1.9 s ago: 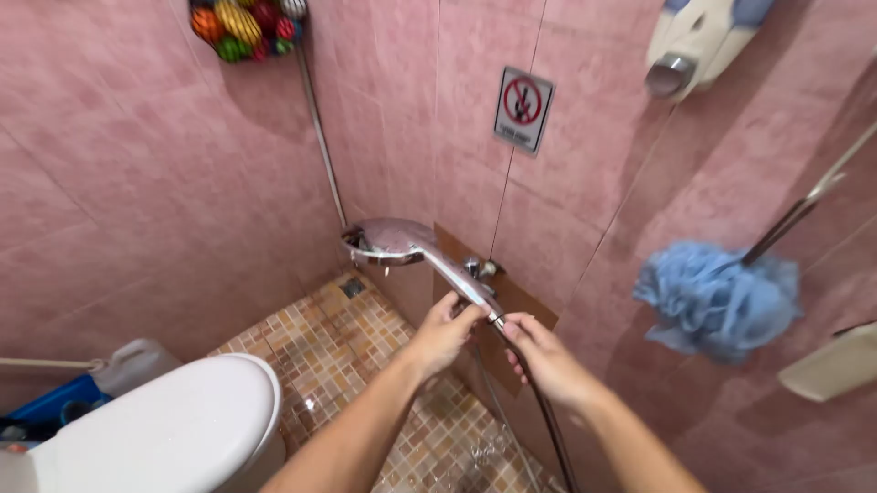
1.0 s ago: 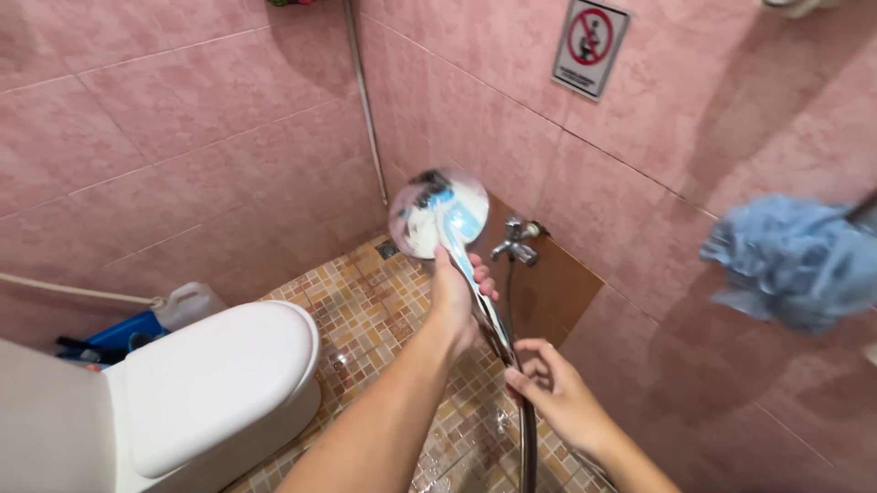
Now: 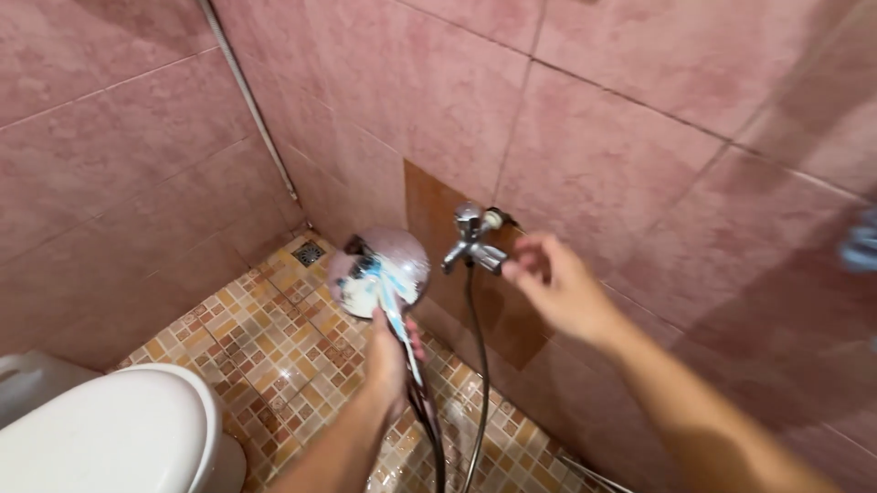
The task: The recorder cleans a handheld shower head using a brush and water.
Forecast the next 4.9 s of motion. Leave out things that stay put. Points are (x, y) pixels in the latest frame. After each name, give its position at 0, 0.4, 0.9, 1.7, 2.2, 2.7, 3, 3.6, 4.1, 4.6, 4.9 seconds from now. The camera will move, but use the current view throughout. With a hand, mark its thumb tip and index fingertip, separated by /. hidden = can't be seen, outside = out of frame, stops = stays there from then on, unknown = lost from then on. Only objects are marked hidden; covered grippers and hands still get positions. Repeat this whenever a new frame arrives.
chrome handheld shower head with hose: (381, 277) (392, 288) (409, 294) (430, 296) stops
left hand: (374, 311)/(411, 327) (388, 321)/(424, 339) (403, 322)/(429, 341) (423, 320)/(449, 347) (423, 322)/(447, 347) (426, 323)/(451, 348) stops
right hand: (509, 271)/(518, 247) (441, 218)/(480, 205) (462, 235)/(471, 212) (460, 232)/(480, 213) (460, 235)/(479, 216) (460, 227)/(483, 208) (462, 230)/(485, 209) (460, 232)/(483, 211) (456, 229)/(481, 210) (456, 229)/(481, 212) (452, 233)/(489, 215)

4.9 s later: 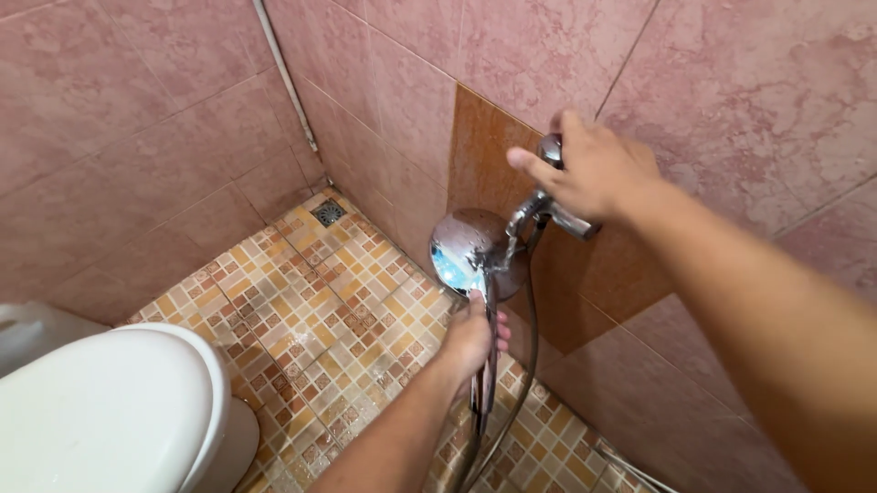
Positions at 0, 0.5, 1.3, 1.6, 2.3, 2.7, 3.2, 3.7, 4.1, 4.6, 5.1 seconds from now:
chrome handheld shower head with hose: (478, 259) (469, 254) (505, 280) (451, 224) (411, 198) (417, 219) (402, 233) (393, 209) (395, 231) (399, 250) (402, 270)
left hand: (474, 292)/(503, 320) (485, 300)/(499, 315) (513, 284)/(520, 248) (406, 200)/(406, 229) (471, 201)/(500, 204) (483, 205)/(507, 220) (470, 195)/(474, 202) (426, 170)/(436, 174) (450, 184)/(468, 202) (450, 204)/(464, 210) (452, 221)/(463, 224)
right hand: (521, 171)/(567, 152) (497, 288)/(477, 325) (530, 294)/(537, 344) (484, 238)/(510, 256) (484, 210)/(488, 237) (497, 218)/(499, 252) (487, 240)/(492, 264) (499, 244)/(523, 283) (497, 249)/(491, 272) (486, 222)/(488, 252) (559, 261)/(584, 303)

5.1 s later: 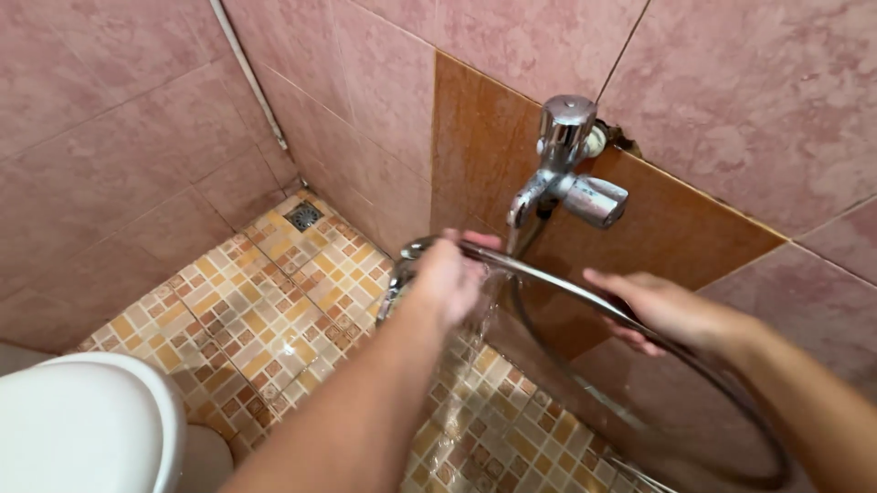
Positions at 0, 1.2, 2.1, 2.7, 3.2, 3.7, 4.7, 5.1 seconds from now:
chrome handheld shower head with hose: (395, 290) (425, 233) (492, 292) (515, 270) (569, 296) (613, 328) (485, 267) (456, 253)
left hand: (450, 230)/(463, 233) (431, 245)/(475, 251) (475, 210)/(446, 242) (563, 291)/(502, 213) (496, 238)/(491, 259) (621, 306)/(553, 243) (454, 200)/(418, 218) (533, 283)/(537, 244)
right hand: (582, 274)/(614, 324) (576, 304)/(608, 360) (603, 331)/(645, 359) (538, 301)/(532, 344) (595, 377)/(629, 392) (615, 409)/(618, 418) (521, 318)/(531, 295) (521, 307)/(529, 306)

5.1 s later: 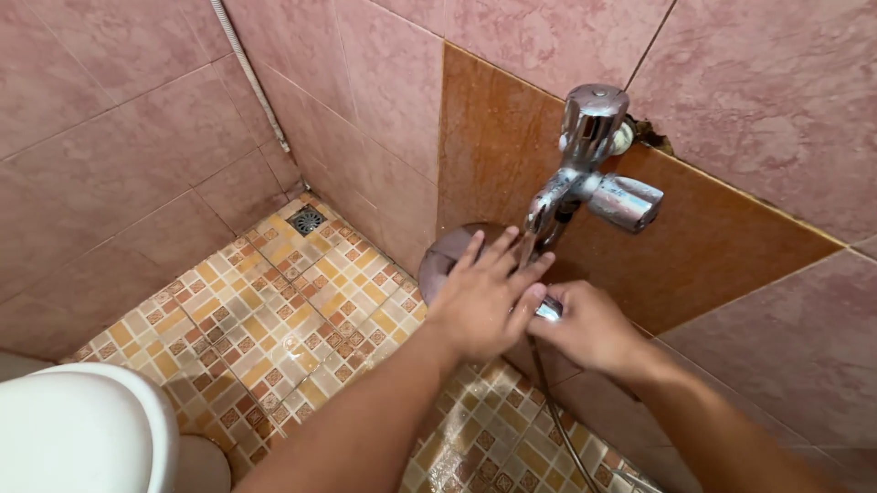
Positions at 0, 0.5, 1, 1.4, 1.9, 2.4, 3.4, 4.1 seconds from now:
chrome handheld shower head with hose: (459, 263) (480, 261) (442, 237) (474, 239) (496, 272) (512, 271) (513, 277) (514, 256)
left hand: (539, 295)/(543, 254) (439, 206)/(428, 240) (369, 189)/(439, 186) (430, 163)/(423, 187) (473, 229)/(459, 207) (572, 249)/(466, 201) (520, 239)/(455, 225) (543, 259)/(464, 245)
right hand: (526, 319)/(535, 316) (528, 307)/(531, 295) (486, 284)/(496, 266) (495, 293)/(520, 259) (505, 266)/(514, 262) (551, 286)/(551, 315) (529, 289)/(538, 302) (526, 311)/(525, 284)

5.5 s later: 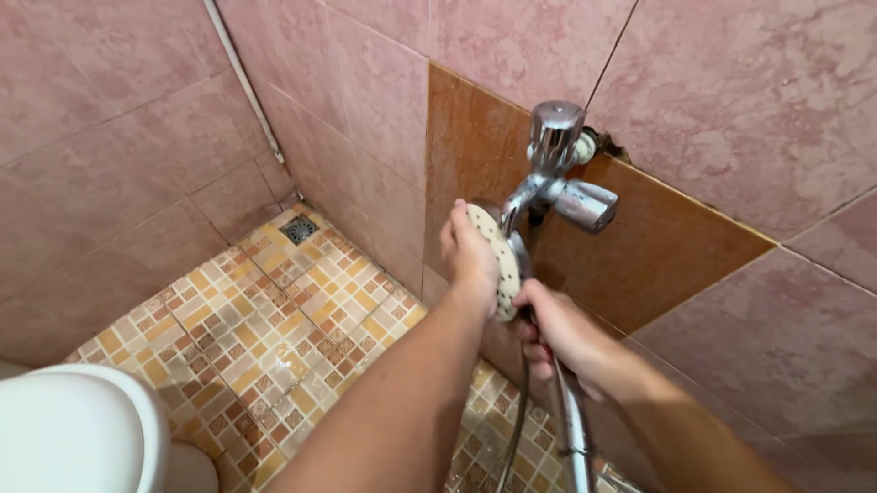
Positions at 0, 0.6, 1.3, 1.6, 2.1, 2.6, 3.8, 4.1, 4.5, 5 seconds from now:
chrome handheld shower head with hose: (499, 263) (496, 247) (475, 274) (456, 255) (464, 273) (456, 273) (450, 281) (455, 282) (463, 290) (464, 270)
left hand: (462, 201)/(466, 206) (537, 253)/(507, 176) (423, 219)/(427, 239) (438, 218)/(410, 250) (439, 231)/(417, 256) (401, 229)/(406, 240) (403, 231)/(402, 247) (409, 232)/(406, 246) (420, 236)/(419, 247) (409, 216)/(422, 232)
right hand: (518, 294)/(520, 316) (525, 244)/(527, 301) (475, 244)/(499, 274) (452, 220)/(479, 198) (474, 240)/(477, 237) (520, 287)/(507, 274) (493, 234)/(509, 277) (501, 231)/(513, 264) (500, 235)/(528, 278) (514, 288)/(465, 351)

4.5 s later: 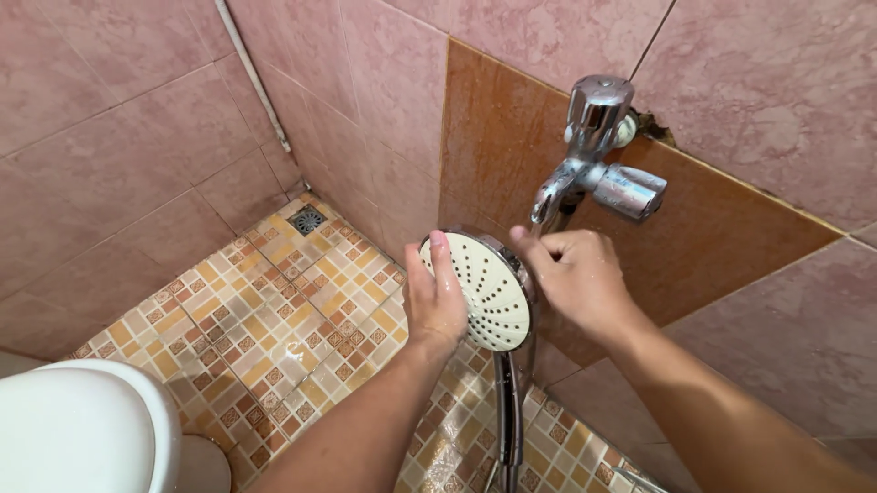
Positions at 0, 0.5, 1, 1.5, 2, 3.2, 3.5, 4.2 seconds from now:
chrome handheld shower head with hose: (482, 292) (483, 270) (442, 218) (399, 230) (442, 209) (469, 266) (482, 272) (474, 268)
left hand: (436, 234)/(434, 245) (425, 213)/(436, 229) (501, 223)/(534, 248) (481, 214)/(496, 223) (461, 239)/(501, 261) (572, 303)/(558, 229) (532, 277)/(515, 248) (539, 291)/(520, 232)
right hand: (524, 233)/(553, 279) (538, 291)/(484, 357) (502, 243)/(495, 241) (528, 261)/(530, 291) (530, 281)/(514, 320) (576, 301)/(567, 314) (567, 313)/(569, 341) (555, 300)/(549, 334)

